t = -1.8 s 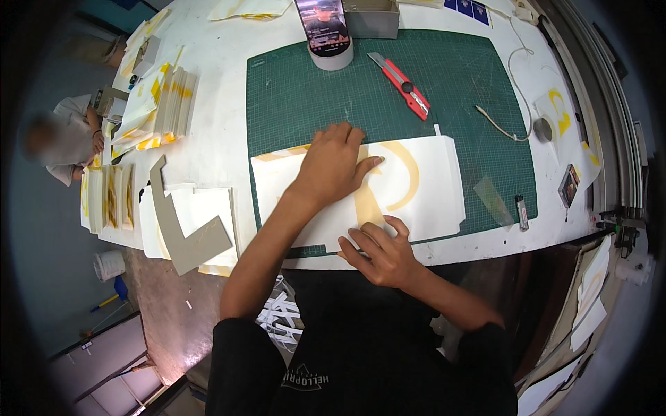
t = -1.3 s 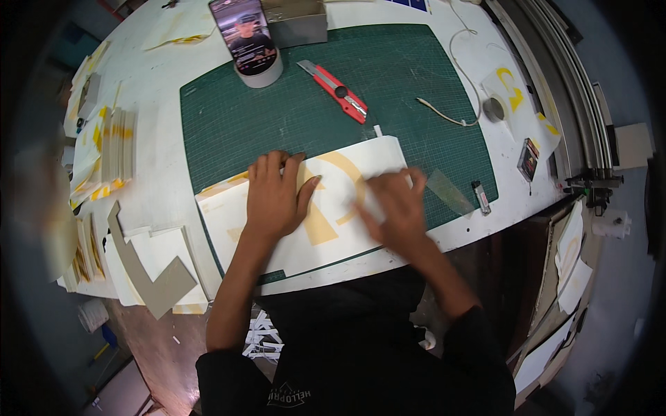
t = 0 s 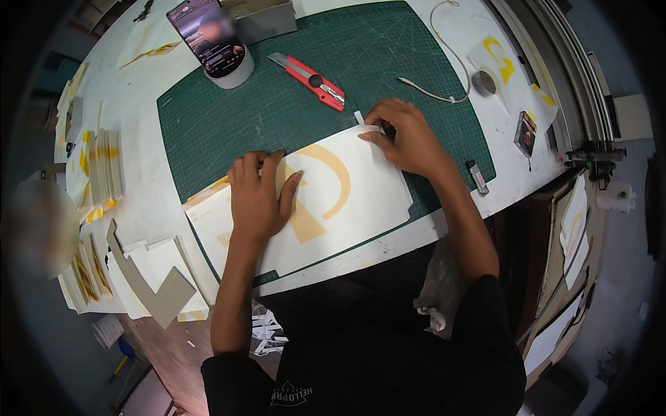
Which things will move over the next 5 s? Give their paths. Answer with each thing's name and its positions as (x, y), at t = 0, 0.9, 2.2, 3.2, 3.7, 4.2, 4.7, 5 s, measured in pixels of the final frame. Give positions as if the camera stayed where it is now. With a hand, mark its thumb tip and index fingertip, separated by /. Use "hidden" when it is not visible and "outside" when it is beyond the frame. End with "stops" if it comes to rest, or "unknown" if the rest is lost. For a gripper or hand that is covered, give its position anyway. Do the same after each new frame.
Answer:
white paper bag sheet with yellow logo: (299, 203) (292, 207) (281, 215) (283, 213) (277, 216) (279, 218) (281, 217) (279, 223)
left hand: (296, 177)/(280, 154) (298, 193)/(311, 172) (300, 191)/(303, 182) (307, 190)/(307, 180) (311, 165)/(302, 146) (320, 166)/(314, 158) stops
right hand: (364, 137)/(369, 125) (388, 184)/(394, 176) (327, 187)/(326, 167) (330, 184)/(331, 162) (333, 185)/(333, 164) (337, 186)/(335, 163) (344, 185)/(337, 163) (350, 155)/(342, 148)

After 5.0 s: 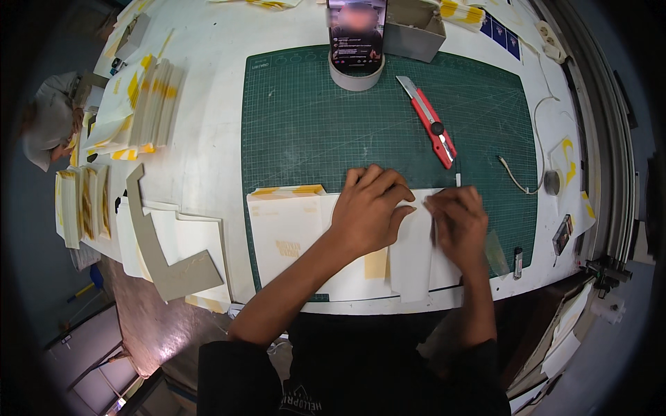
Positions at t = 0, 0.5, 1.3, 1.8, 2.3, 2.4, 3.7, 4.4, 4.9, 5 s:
white paper bag sheet with yellow logo: (343, 246) (347, 247) (356, 241) (349, 241) (349, 243) (347, 244) (351, 237) (362, 242) (372, 237) (375, 237)
clear plastic creasing strip: (495, 254) (495, 254) (495, 254) (495, 254) (492, 250) (491, 250) (487, 267) (491, 262) stops
left hand: (404, 210)/(407, 203) (402, 211)/(406, 203) (401, 205)/(402, 195) (404, 207)/(405, 198) (404, 207)/(405, 196) (403, 207)/(404, 194) (402, 201)/(399, 186) (401, 194)/(398, 181) (415, 239)/(431, 219) (414, 240)/(432, 219)
right hand: (433, 209)/(432, 200) (429, 220)/(439, 202) (428, 215)/(445, 202) (426, 184)/(447, 173) (485, 254)/(506, 247) (481, 254)/(501, 248) (485, 270)/(488, 261) (445, 265)/(469, 248) (451, 263)/(472, 247) (451, 263)/(471, 248)

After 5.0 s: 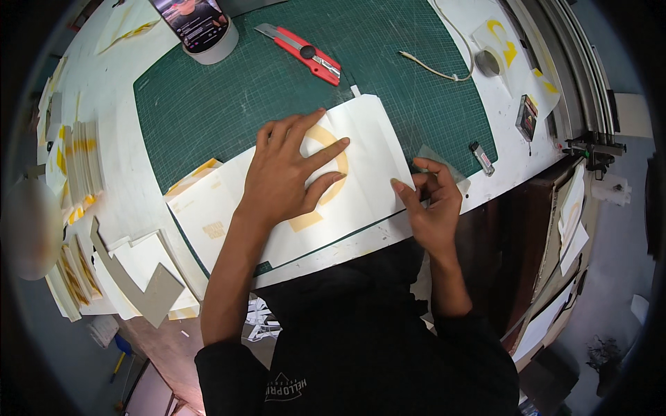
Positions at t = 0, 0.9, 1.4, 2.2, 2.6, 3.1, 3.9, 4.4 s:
white paper bag sheet with yellow logo: (295, 187) (279, 230) (232, 128) (276, 199) (287, 196) (289, 196) (277, 201) (263, 207)
left hand: (337, 174)/(346, 144) (321, 219)/(314, 179) (106, 121)/(123, 99) (196, 253)/(184, 245) (281, 245)/(263, 230) unknown
right hand: (395, 185)/(413, 161) (423, 245)/(436, 243) (481, 220)/(395, 164) (378, 192)/(374, 180) (381, 179)/(381, 170) (379, 176)/(382, 165) (359, 221)/(359, 194) (318, 255)/(297, 241)

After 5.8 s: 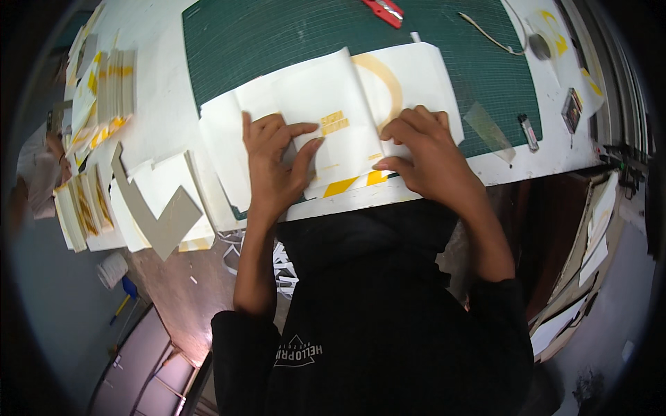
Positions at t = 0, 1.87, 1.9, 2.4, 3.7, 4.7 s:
clear plastic creasing strip: (489, 131) (489, 131) (489, 131) hidden (353, 28) (346, 46)
left hand: (314, 144)/(312, 128) (329, 169)/(310, 121) stops
right hand: (382, 164)/(388, 139) (352, 69)/(376, 57) (352, 68)/(376, 56) (451, 96)/(474, 84) (366, 40)/(359, 25) (356, 54)/(346, 38)

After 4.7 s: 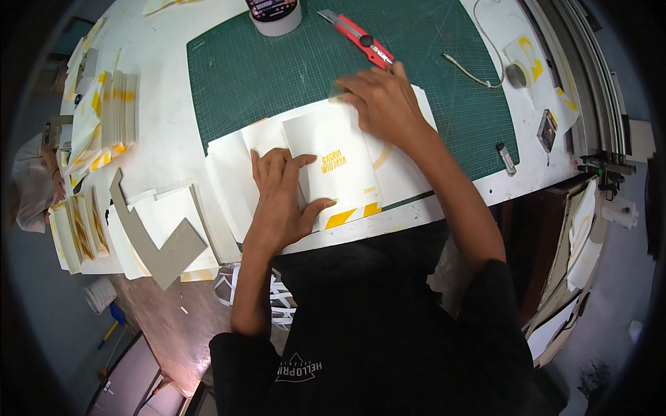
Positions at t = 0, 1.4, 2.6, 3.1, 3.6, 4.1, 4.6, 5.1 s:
white paper bag sheet with yellow logo: (304, 172) (320, 165) (461, 178) (151, 199) (147, 234) (159, 240) (164, 229) (164, 229)
clear plastic creasing strip: (342, 90) (464, 127) stops
gray L-shaped cardboard template: (153, 255) (153, 255) (153, 255) (164, 261) (150, 363) (145, 307) (143, 258) (143, 258)
left hand: (328, 202)/(309, 159) (392, 187)/(379, 143) (172, 283)/(161, 297) (167, 281)/(170, 280) (176, 376)/(176, 372) (156, 325)/(157, 322) (155, 284)/(153, 296) (334, 174)/(328, 163)
right hand: (351, 97)/(342, 82) (428, 152)/(435, 148) (550, 184)/(550, 129) (147, 169)/(142, 106) (189, 222)/(187, 207) (209, 233)/(216, 214) (422, 153)/(426, 146) (449, 155)/(455, 143)

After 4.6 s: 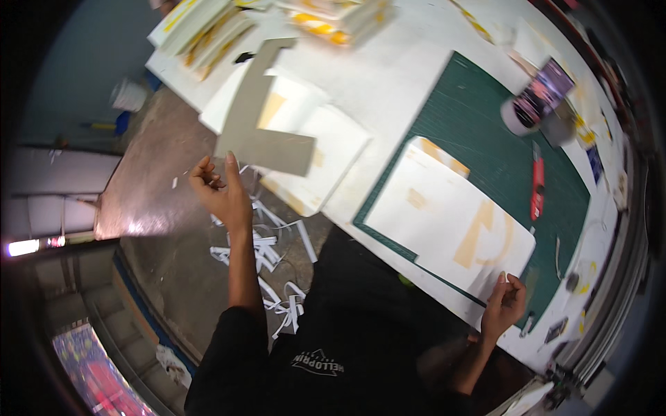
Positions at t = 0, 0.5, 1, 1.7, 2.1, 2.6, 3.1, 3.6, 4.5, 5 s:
stack of white and yellow printed sheets: (453, 224) (453, 224) (463, 229) (458, 233) (460, 235) (453, 230) (448, 225) (449, 222) (474, 240) (464, 229)
left hand: (229, 156)/(210, 160) (460, 241)/(467, 233) (460, 236)/(467, 225) (507, 228)/(509, 210) (508, 229)/(511, 210) (407, 169)/(393, 137) (392, 174)/(364, 160) (392, 171)/(366, 158) (398, 215)/(378, 191) (388, 190)/(379, 165)
right hand: (502, 277)/(507, 274) (511, 291)/(518, 287) (529, 238)/(533, 229) (506, 286)/(523, 275) (477, 303)/(501, 296) (501, 277)/(510, 288) (508, 265)/(504, 279) (506, 254)/(507, 243) (504, 310)/(519, 303) (506, 289)/(518, 285)

